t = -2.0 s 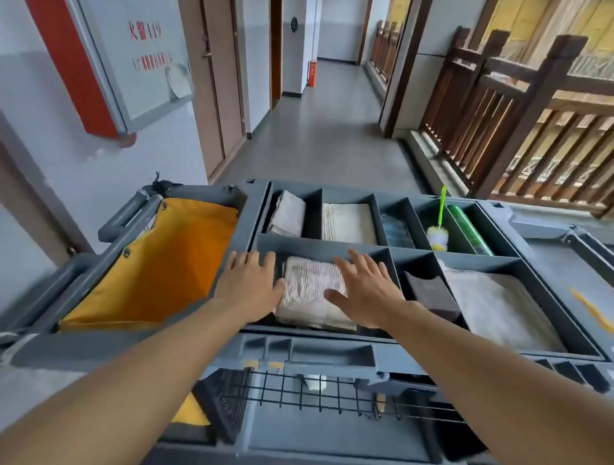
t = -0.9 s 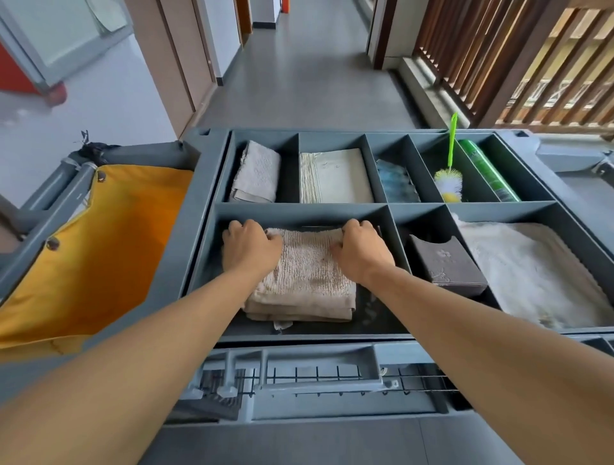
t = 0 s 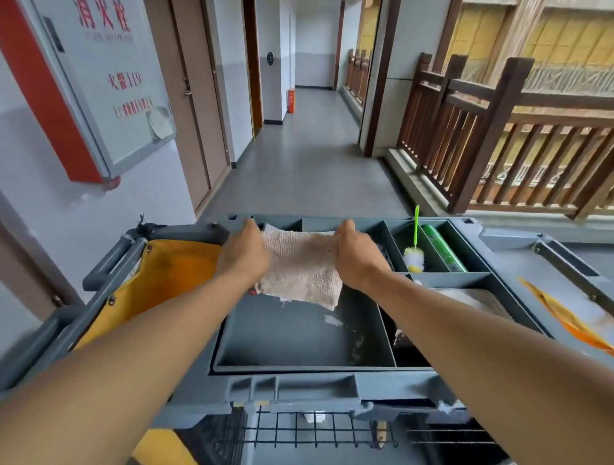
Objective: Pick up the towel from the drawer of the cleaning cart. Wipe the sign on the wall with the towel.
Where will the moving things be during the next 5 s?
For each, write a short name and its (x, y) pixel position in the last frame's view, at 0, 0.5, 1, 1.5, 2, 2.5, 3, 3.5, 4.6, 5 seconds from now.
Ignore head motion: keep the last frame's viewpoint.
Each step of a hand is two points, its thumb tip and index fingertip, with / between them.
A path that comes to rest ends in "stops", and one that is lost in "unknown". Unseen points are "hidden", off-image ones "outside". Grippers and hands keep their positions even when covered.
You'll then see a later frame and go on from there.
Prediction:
beige folded towel: (299, 266) (274, 164) outside hidden hidden hidden hidden hidden hidden hidden
left hand: (258, 243)/(253, 234) (201, 114)/(197, 104) outside unknown
right hand: (352, 253)/(343, 241) (351, 128)/(332, 108) outside unknown

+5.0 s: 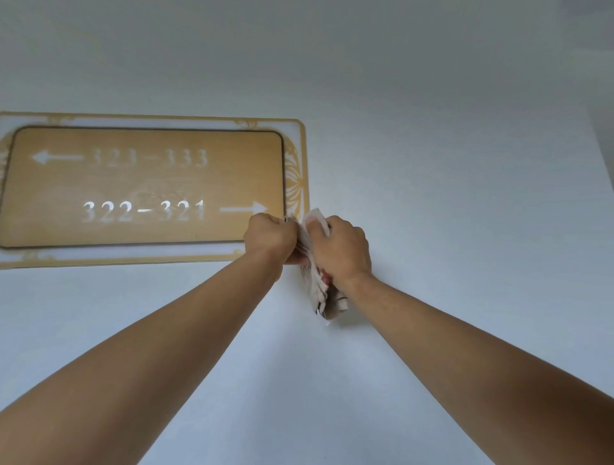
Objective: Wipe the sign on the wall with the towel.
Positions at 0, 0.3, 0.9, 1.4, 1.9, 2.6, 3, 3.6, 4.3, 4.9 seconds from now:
beige folded towel: (317, 271) (320, 241) (320, 239) (315, 217) (314, 163) (308, 133) (312, 167) (319, 264) (284, 296) (202, 298)
left hand: (292, 224)/(291, 234) (300, 192)/(313, 203) (261, 245)/(274, 227) (272, 214)/(275, 211) (286, 151)/(282, 135) (285, 153)/(278, 133) (289, 179)/(282, 153) (275, 272)/(278, 234) (195, 326)/(196, 296) (101, 322)/(113, 290)
right hand: (314, 217)/(320, 240) (323, 236)/(323, 217) (317, 231)/(326, 223) (313, 212)/(318, 213) (312, 157)/(315, 160) (305, 119)/(310, 114) (311, 150)/(314, 148) (316, 248)/(319, 242) (289, 270)/(293, 272) (201, 265)/(208, 260)

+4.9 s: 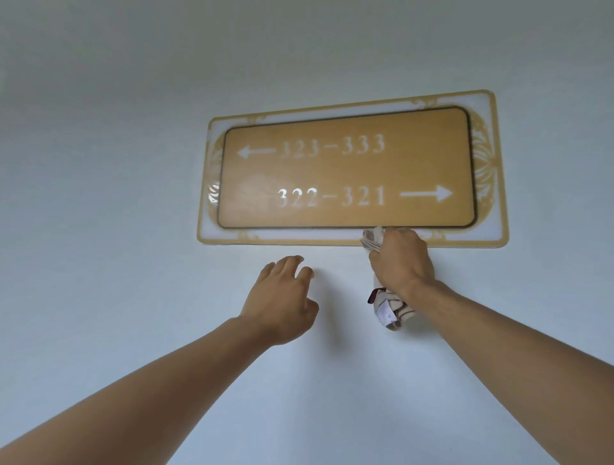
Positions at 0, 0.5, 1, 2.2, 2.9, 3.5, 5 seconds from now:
beige folded towel: (382, 283) (336, 279) (305, 277) (181, 250) (181, 167) (203, 127) (351, 114)
left hand: (309, 295)/(310, 268) (256, 279)/(258, 242) (224, 257)/(213, 225) (161, 222)/(162, 203) (172, 161)/(176, 140) (187, 132)/(186, 107) (235, 121)/(208, 112)
right hand: (381, 249)/(386, 245) (328, 250)/(337, 244) (294, 250)/(299, 241) (176, 223)/(177, 219) (176, 139)/(167, 145) (197, 104)/(187, 109) (344, 96)/(330, 98)

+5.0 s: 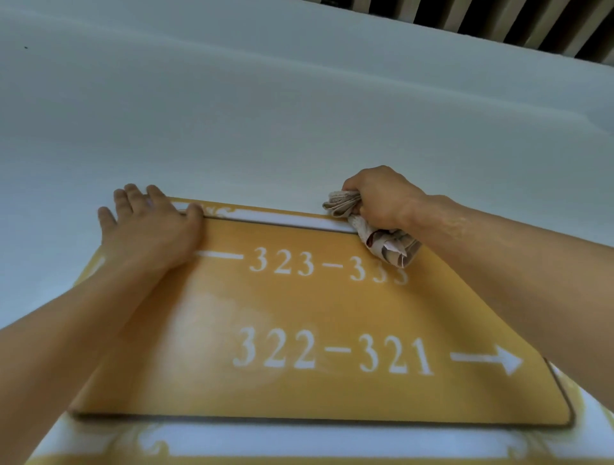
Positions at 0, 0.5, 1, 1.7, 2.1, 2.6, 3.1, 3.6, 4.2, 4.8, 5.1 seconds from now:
beige folded towel: (370, 228) (490, 247) (498, 256) (497, 249) (499, 255) (531, 284) outside outside outside outside outside
right hand: (366, 205)/(343, 205) (478, 223)/(453, 220) (494, 226)/(473, 225) (502, 230)/(488, 229) (508, 233)/(509, 233) (543, 261)/(546, 261) outside/(599, 338) outside outside outside outside

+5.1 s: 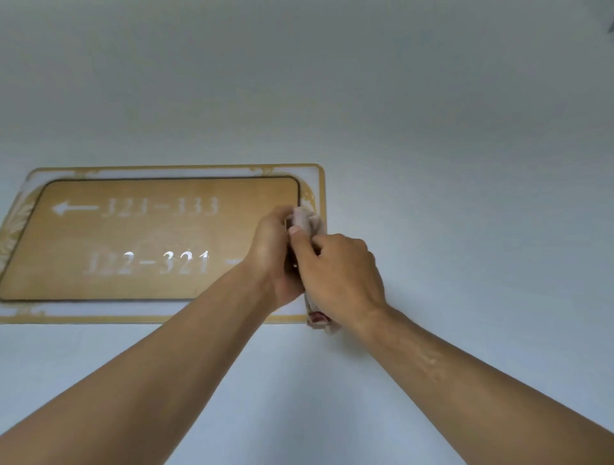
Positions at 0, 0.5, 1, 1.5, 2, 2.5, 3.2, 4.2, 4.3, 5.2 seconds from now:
beige folded towel: (307, 268) (294, 208) (298, 197) (301, 196) (300, 198) (301, 199) (278, 195) (278, 193) (277, 193) (260, 195)
left hand: (308, 217)/(322, 230) (310, 183)/(315, 196) (262, 189)/(268, 184) (264, 208)/(283, 184) (262, 189)/(260, 167) (141, 214)/(137, 205) (139, 222)/(139, 204) (136, 220)/(139, 208) stops
right hand: (297, 225)/(304, 268) (297, 216)/(310, 183) (286, 196)/(302, 164) (290, 193)/(301, 168) (278, 182)/(289, 155) (275, 187)/(289, 154) (247, 182)/(268, 151) (239, 181)/(268, 151) (237, 182)/(265, 151) (219, 185)/(248, 152)

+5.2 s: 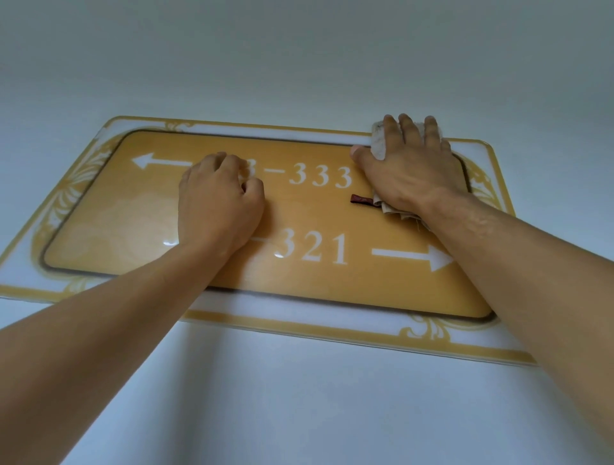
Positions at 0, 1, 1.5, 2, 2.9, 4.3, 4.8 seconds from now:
beige folded towel: (404, 170) (382, 165) (366, 164) (350, 163) (339, 161) (297, 159) (290, 159)
left hand: (247, 179)/(245, 170) (247, 180)/(245, 171) (246, 180)/(244, 169) (248, 180)/(243, 168) (246, 177)/(243, 166) (241, 179)/(245, 174) (234, 180)/(243, 175)
right hand: (358, 147)/(392, 113) (335, 143)/(371, 112) (318, 142)/(356, 111) (300, 142)/(339, 111) (288, 139)/(329, 109) (245, 138)/(287, 108) (237, 137)/(280, 107)

